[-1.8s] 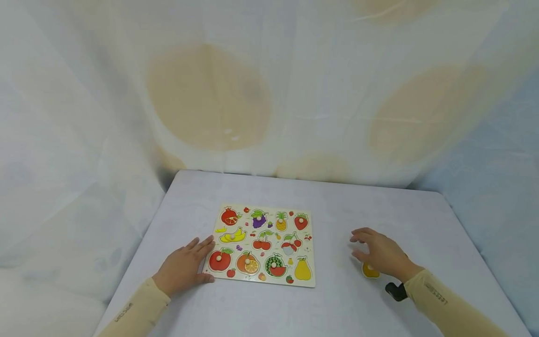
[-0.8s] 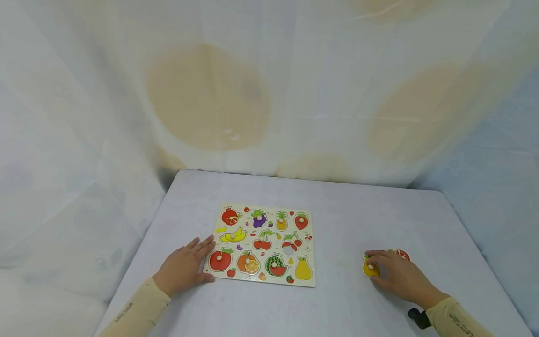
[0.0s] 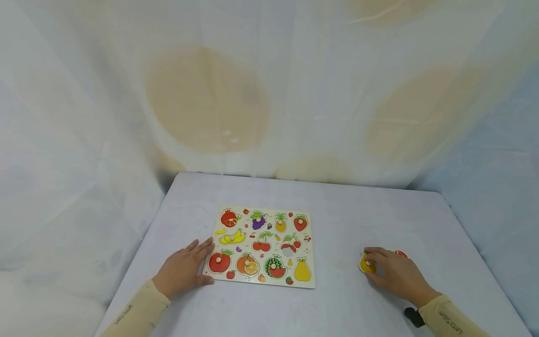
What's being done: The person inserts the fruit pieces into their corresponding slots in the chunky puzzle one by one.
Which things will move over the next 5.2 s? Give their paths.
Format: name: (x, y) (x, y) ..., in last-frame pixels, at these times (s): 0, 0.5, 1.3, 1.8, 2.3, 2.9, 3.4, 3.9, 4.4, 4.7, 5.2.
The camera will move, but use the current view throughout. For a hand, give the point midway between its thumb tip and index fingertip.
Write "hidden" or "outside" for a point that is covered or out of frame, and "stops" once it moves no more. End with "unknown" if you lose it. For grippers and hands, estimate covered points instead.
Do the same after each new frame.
yellow pear puzzle piece: (367, 264) (355, 259) (310, 265) (305, 268) stops
right hand: (366, 267) (353, 265) (309, 270) (303, 272) (301, 274) (300, 274) (300, 273) (324, 262) (381, 254) (396, 262) (396, 263)

